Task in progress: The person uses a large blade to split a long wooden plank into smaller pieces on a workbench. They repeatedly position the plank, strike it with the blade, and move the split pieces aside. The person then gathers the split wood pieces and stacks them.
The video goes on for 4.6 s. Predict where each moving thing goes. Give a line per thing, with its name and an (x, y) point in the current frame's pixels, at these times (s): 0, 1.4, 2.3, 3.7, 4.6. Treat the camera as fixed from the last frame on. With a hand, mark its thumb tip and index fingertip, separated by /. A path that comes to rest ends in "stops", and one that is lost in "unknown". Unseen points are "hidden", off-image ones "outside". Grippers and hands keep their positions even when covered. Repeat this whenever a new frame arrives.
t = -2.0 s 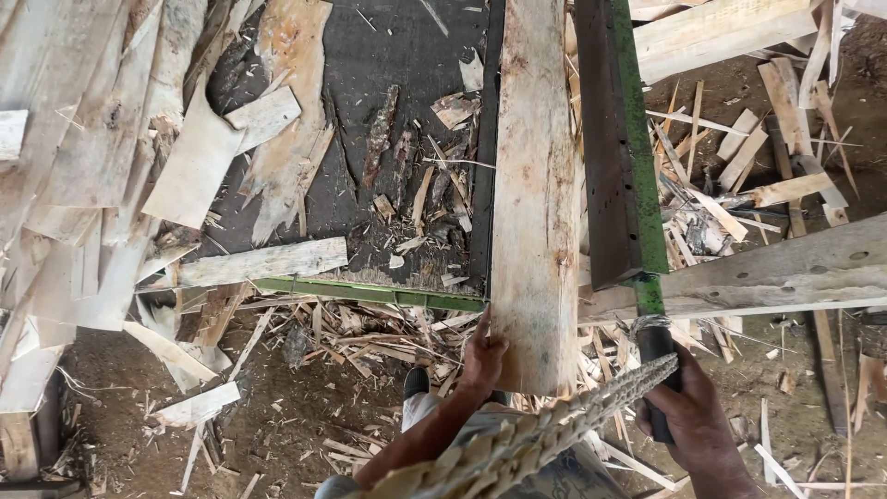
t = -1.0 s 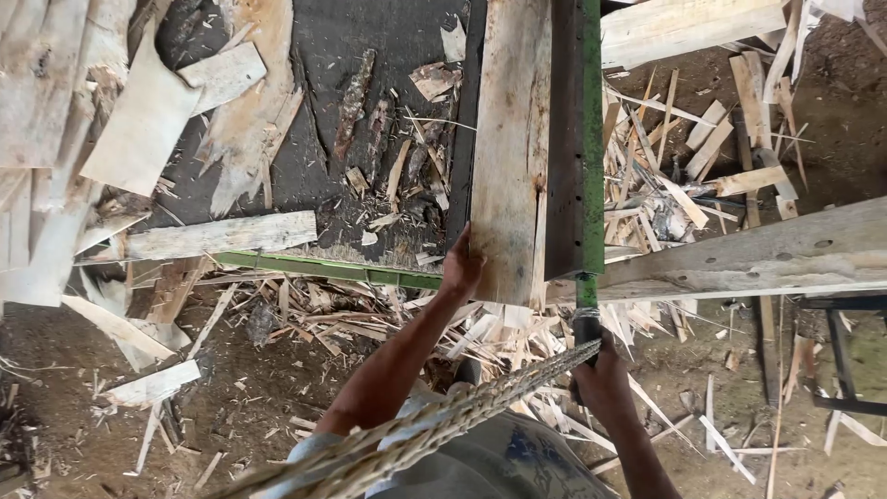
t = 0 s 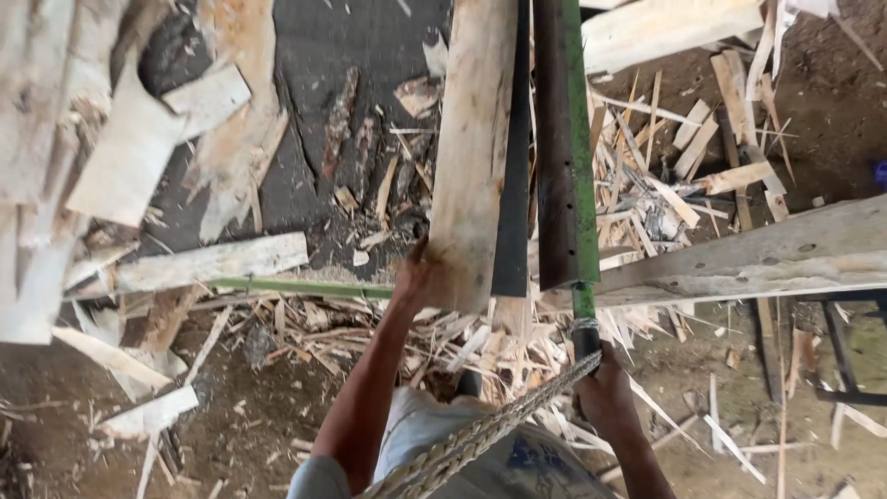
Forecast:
green lever blade with black handle: (567, 166) (586, 130) (581, 151) (623, 141) (596, 177)
long pale veneer plank: (475, 132) (416, 142) (315, 205) (209, 135) (159, 160)
left hand: (440, 257)/(431, 231) (370, 268)/(355, 258) (296, 282)/(324, 288) (92, 122)/(71, 140) (109, 166)/(115, 166)
right hand: (572, 368)/(581, 349) (592, 364)/(593, 351) (586, 367)/(592, 351) (621, 384)/(632, 358) (624, 367)/(615, 366)

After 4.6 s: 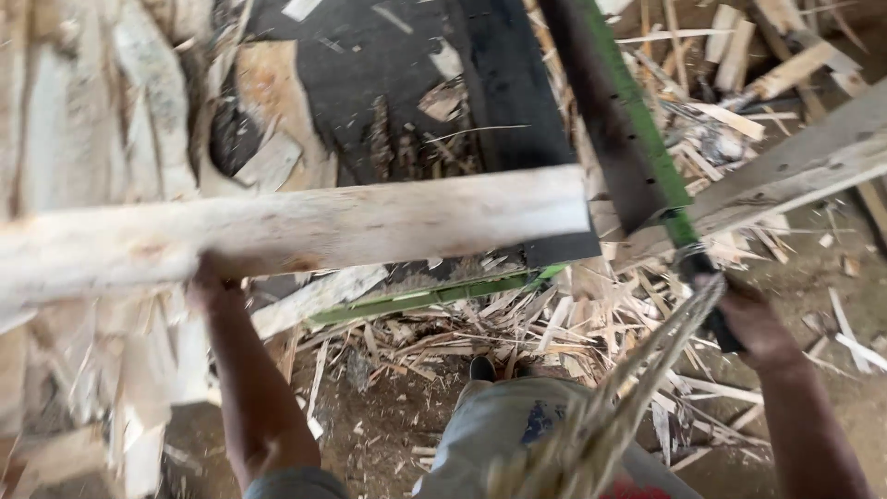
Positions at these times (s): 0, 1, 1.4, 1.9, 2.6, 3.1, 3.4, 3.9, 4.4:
green lever blade with black handle: (614, 118) (612, 61) (612, 61) (612, 61) (612, 61) (598, 75) (601, 73) (577, 92) (575, 106)
long pale veneer plank: (236, 236) (467, 107) (498, 109) (518, 112) (516, 121) (516, 107) (516, 118) (507, 112) (511, 126)
left hand: (202, 252)/(205, 251) (435, 151)/(453, 159) (491, 236)/(533, 234) (540, 228)/(522, 223) (543, 271)/(532, 265) (545, 238)/(527, 233) (544, 246)/(527, 239) (531, 217)/(513, 211) (531, 213)/(510, 212)
right hand: (701, 289)/(693, 291) (579, 320)/(567, 316) (550, 316)/(546, 315) (558, 315)/(566, 256) (636, 296)/(613, 270) (668, 295)/(666, 258) (677, 300)/(674, 253) (649, 292)/(657, 256) (647, 295)/(650, 257)

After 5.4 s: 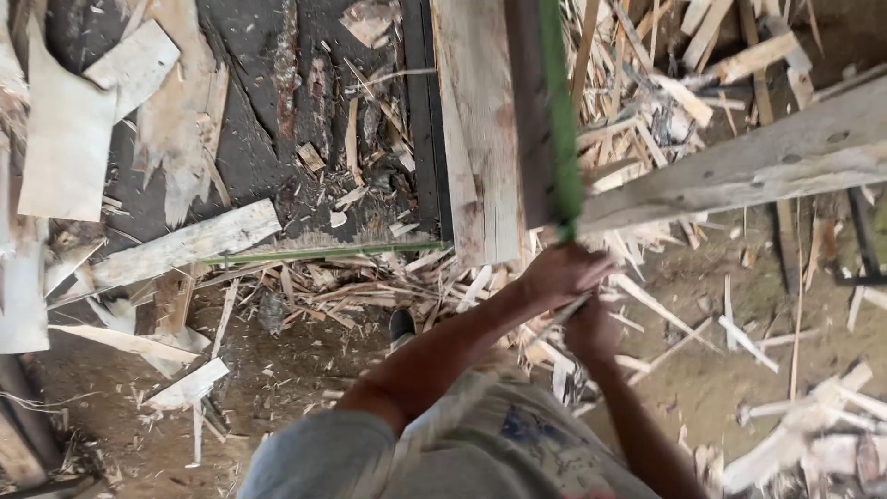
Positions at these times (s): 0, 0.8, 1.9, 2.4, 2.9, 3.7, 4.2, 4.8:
green lever blade with black handle: (542, 104) (557, 85) (554, 68) stops
long pale veneer plank: (475, 90) (468, 88) (433, 134) (420, 132) (419, 145) (380, 117) (353, 128) (353, 114)
thin wood offcut strip: hidden (522, 127) (483, 132) (463, 141) (466, 164) (430, 140) (394, 133) (407, 135)
left hand: (610, 270)/(615, 258) (473, 254)/(468, 255) (421, 304)/(437, 307) (420, 316)/(430, 315) (423, 324)/(425, 321) (418, 338)/(421, 336) (408, 337)/(405, 330) (389, 121)/(378, 92)
right hand: (563, 303)/(578, 285) (580, 302)/(581, 289) (492, 279)/(487, 280) (468, 307)/(465, 312) (467, 321)/(465, 324) (459, 299)/(456, 306) (462, 300)/(463, 313) (471, 314)/(468, 326)

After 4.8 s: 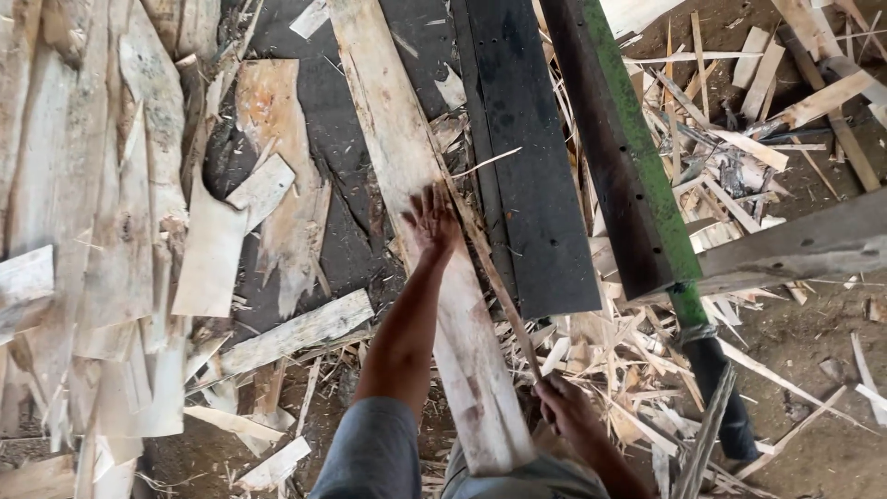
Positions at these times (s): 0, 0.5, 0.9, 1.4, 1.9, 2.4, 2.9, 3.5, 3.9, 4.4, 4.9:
long pale veneer plank: (416, 201) (417, 216) (413, 191) (419, 202) (417, 237) (201, 331) (69, 456) outside stops
left hand: (449, 206)/(438, 183) (448, 197)/(433, 177) (435, 256)/(406, 238) (431, 295)/(407, 286) (430, 293)/(425, 290) (219, 390)/(213, 377) (83, 486)/outside (44, 465)/(57, 455) (194, 419)/(198, 405) (219, 370)/(207, 359) (200, 332)/(203, 326)

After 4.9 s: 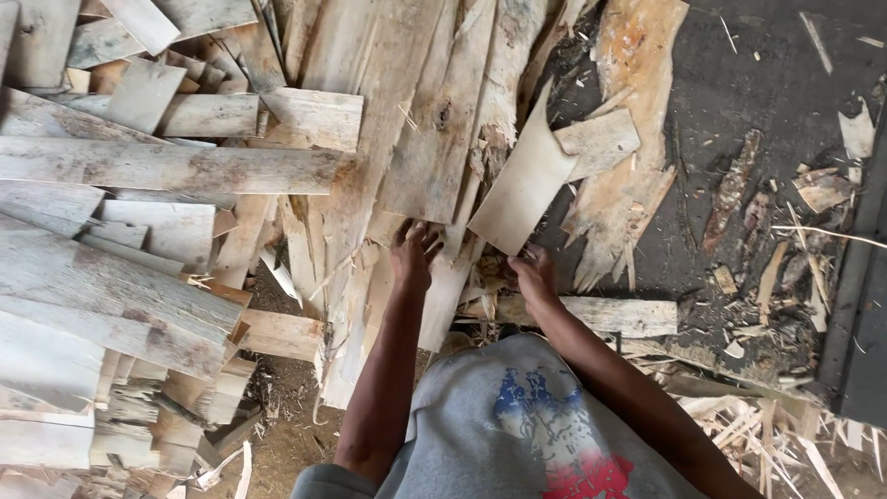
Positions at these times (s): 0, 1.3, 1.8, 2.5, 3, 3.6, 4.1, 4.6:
pale veneer strips with dark knot: (441, 111) (647, 68) (593, 104) (593, 104) (593, 104) (593, 104) (593, 104) hidden
long narrow tapered veneer strip: (385, 83) (418, 8) (416, 37) (434, 85) (434, 85) (425, 70) (468, 61) (479, 65)
whitish wavy-edged veneer piece: (509, 55) (509, 55) (509, 55) (509, 55) (509, 55) outside outside (552, 3)
rough brown veneer sheets: hidden outside outside outside outside outside outside (734, 52)
left hand: (420, 229)/(411, 220) (362, 211)/(357, 191) (426, 203)/(413, 189) (360, 210)/(323, 208) (375, 223)/(375, 230) (398, 227)/(411, 232) (524, 238)/(539, 242) (604, 308)/(603, 301)
right hand: (510, 259)/(523, 246) (641, 254)/(648, 238) (536, 222)/(560, 207) (455, 173)/(471, 160) (493, 135)/(537, 119) (483, 108)/(514, 110) (667, 64)/(678, 52) (774, 172)/(800, 172)

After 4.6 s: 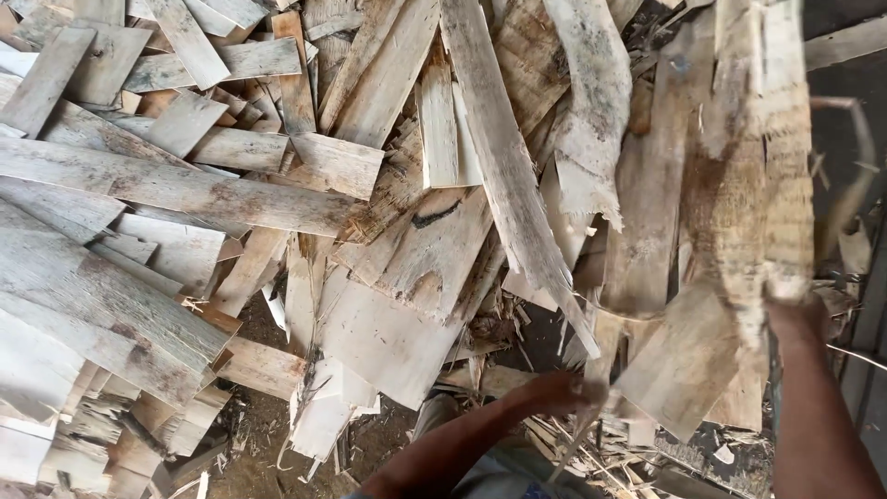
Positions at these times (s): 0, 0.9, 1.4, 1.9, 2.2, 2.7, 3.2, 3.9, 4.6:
long narrow tapered veneer strip: (506, 159) (506, 159) (506, 159) (693, 148) (688, 237) (672, 205) (611, 219) (539, 193) (533, 147)
whitish wavy-edged veneer piece: (596, 90) (596, 90) (596, 90) (707, 83) (725, 152) (785, 165) (785, 165) (785, 165) (747, 108)
rough brown veneer sheets: (748, 194) (840, 239) stops
wide veneer sheet with black streak: (437, 236) (432, 225) (427, 216) (608, 296) (587, 329) (597, 326) (569, 343) (605, 327) (562, 278)
short white folded veneer piece: (446, 132) (446, 132) (446, 132) (550, 181) (589, 235) (664, 249) (664, 249) (664, 249) (586, 220)
left hand: (590, 399)/(591, 389) (354, 270)/(362, 282) (361, 254)/(373, 255) (527, 378)/(541, 380) (495, 404)/(490, 397) (531, 338)/(500, 288) (518, 299)/(513, 295) (528, 352)/(497, 311) (502, 344)/(530, 372)
right hand: (772, 295)/(797, 299) (476, 231)/(487, 232) (465, 224)/(497, 218) (648, 312)/(669, 309) (628, 358)/(672, 352) (702, 370)/(753, 342) (648, 348)/(648, 345) (623, 341)/(665, 331) (546, 301)/(563, 272)

